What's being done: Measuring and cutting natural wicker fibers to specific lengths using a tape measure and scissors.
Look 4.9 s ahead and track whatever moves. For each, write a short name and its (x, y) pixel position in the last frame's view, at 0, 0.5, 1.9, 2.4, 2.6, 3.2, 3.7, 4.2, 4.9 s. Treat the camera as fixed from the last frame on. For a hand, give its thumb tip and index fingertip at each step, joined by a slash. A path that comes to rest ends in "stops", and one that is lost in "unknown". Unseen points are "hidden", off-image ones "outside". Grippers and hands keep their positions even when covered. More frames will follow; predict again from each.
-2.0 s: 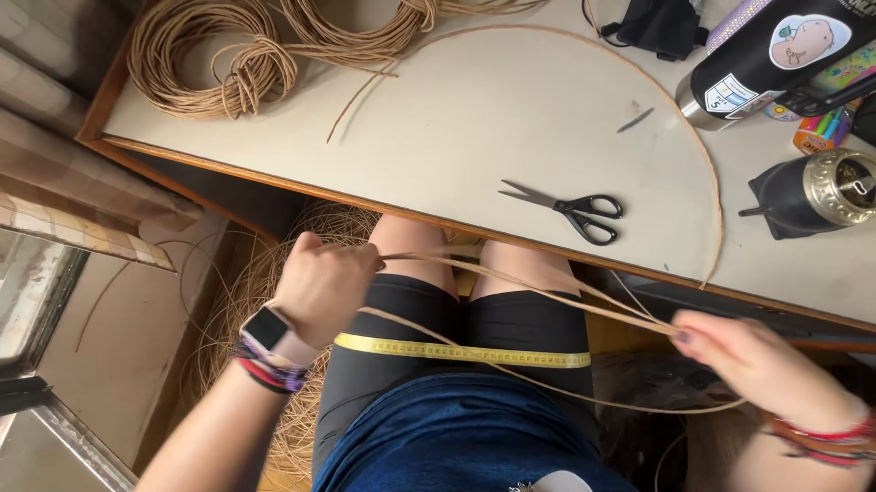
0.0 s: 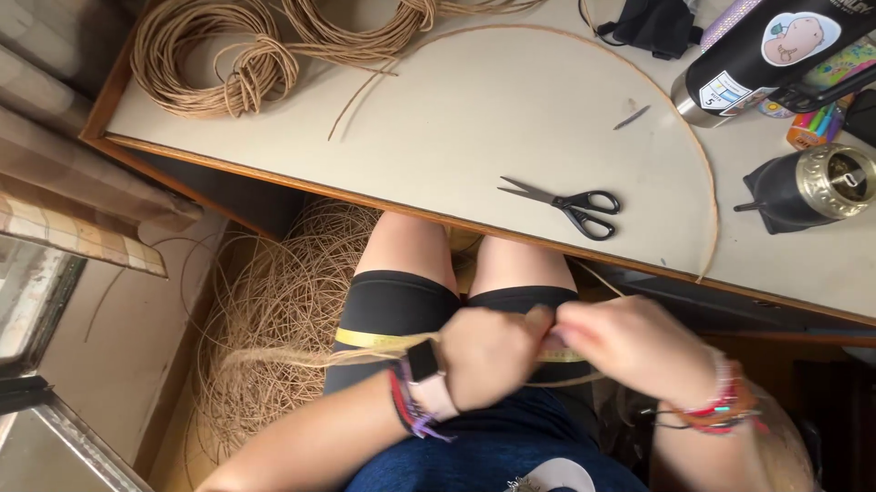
long tan wicker strands: (547, 336) (548, 346) (507, 282) (508, 278) (508, 309) (529, 327) (501, 302) (501, 301) (478, 256)
black-handled scissors: (563, 204) (563, 204) (563, 204) (563, 204) (563, 204) (563, 204) (563, 204) (563, 204) (555, 220)
left hand: (554, 339)/(517, 324) (555, 356)/(554, 301) (391, 281)/(387, 286) (401, 270)/(392, 279) (500, 311)/(473, 274) (537, 343)/(516, 319) (457, 312)/(443, 310) (464, 306)/(451, 312) (475, 267)/(479, 294)
right hand: (569, 331)/(582, 339) (557, 343)/(581, 351) (651, 322)/(654, 335) (634, 319)/(637, 336) (568, 326)/(570, 327) (543, 332)/(548, 333) (586, 304)/(562, 303) (556, 310)/(540, 301) (584, 259)/(581, 216)

